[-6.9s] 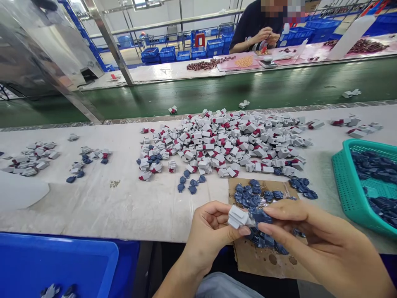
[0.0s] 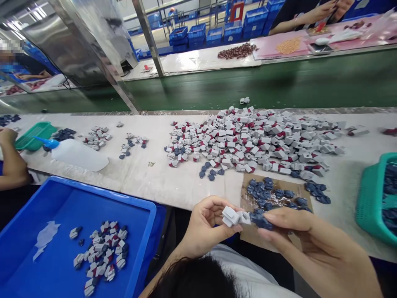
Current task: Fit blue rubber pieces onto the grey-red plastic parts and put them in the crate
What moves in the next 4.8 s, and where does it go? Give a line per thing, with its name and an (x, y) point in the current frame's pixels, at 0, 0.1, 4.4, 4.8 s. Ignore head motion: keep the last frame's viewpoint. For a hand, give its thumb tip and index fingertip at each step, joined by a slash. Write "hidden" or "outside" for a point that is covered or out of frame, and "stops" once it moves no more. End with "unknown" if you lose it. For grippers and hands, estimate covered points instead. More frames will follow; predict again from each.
grey-red plastic part: (244, 100) (244, 100) (175, 99) (182, 109)
left hand: (245, 229)/(233, 211) (244, 232)/(233, 214) (181, 95)/(177, 92) (186, 95)/(187, 99)
right hand: (267, 234)/(269, 228) (258, 230)/(259, 226) unknown

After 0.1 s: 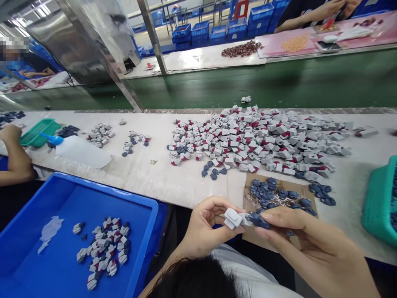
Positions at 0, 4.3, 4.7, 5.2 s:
grey-red plastic part: (246, 99) (178, 97) (185, 107) (229, 183)
left hand: (247, 232)/(236, 213) (183, 93)/(180, 91) (189, 93)/(190, 97) (240, 185)/(229, 179)

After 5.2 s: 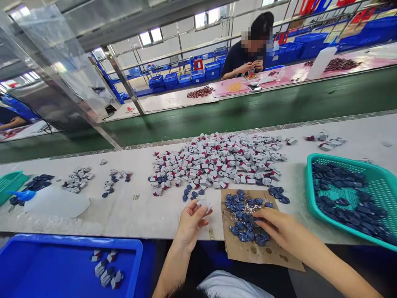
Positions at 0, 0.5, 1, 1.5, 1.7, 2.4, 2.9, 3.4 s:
blue rubber piece: (253, 215) (254, 219) (248, 206) (230, 204) (227, 205) (223, 206) (226, 200) (224, 203)
left hand: (208, 204)/(204, 200) (210, 211)/(202, 206) (200, 207)/(208, 202) (208, 210)/(205, 215) (209, 213)/(207, 215) (207, 210)/(200, 205) (203, 205)/(204, 196) (201, 206)/(204, 199)
right hand: (257, 220)/(251, 220) (256, 224)/(254, 228) (249, 210)/(247, 205) (229, 204)/(231, 204) (228, 205)/(228, 205) (223, 204)/(223, 205) (227, 200)/(227, 200) (225, 203)/(225, 202)

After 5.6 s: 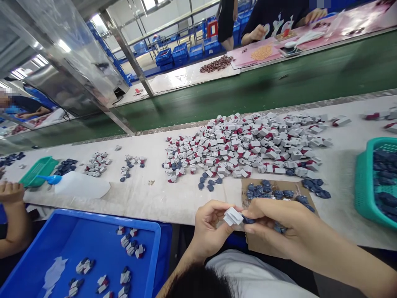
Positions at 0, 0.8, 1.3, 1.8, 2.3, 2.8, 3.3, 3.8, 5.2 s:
grey-red plastic part: (233, 217) (186, 208) hidden hidden hidden hidden hidden hidden hidden
blue rubber piece: (248, 219) (186, 200) hidden hidden hidden hidden hidden hidden hidden
grey-red plastic part: hidden hidden hidden hidden (223, 169) (232, 198) (230, 199) (241, 214) hidden
blue rubber piece: hidden hidden hidden (306, 199) (290, 205) (286, 210) (280, 211) (276, 215) hidden
left hand: (238, 221)/(234, 209) (183, 196)/(186, 197) (130, 244)/(124, 254) (226, 171)/(225, 162) (228, 174)/(226, 167) (236, 197)/(225, 186) (240, 203)/(234, 194) (253, 226)/(240, 209) unknown

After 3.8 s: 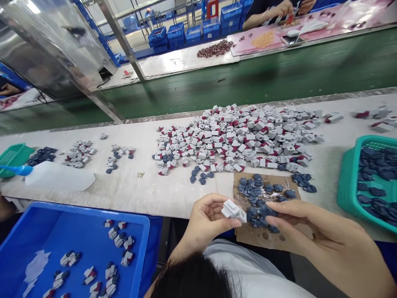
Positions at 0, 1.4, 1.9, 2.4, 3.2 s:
grey-red plastic part: hidden hidden hidden (221, 169) (213, 185)
blue rubber piece: hidden hidden hidden (317, 195) (279, 199)

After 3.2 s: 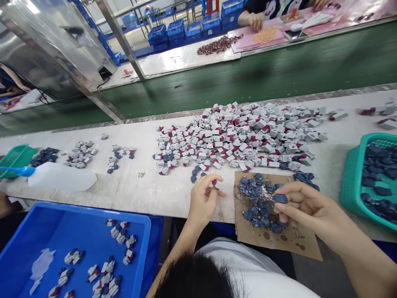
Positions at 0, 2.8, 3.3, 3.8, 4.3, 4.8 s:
grey-red plastic part: (214, 185) hidden hidden (201, 189) (221, 198) (224, 199)
blue rubber piece: (280, 199) hidden hidden hidden (273, 195) (274, 206)

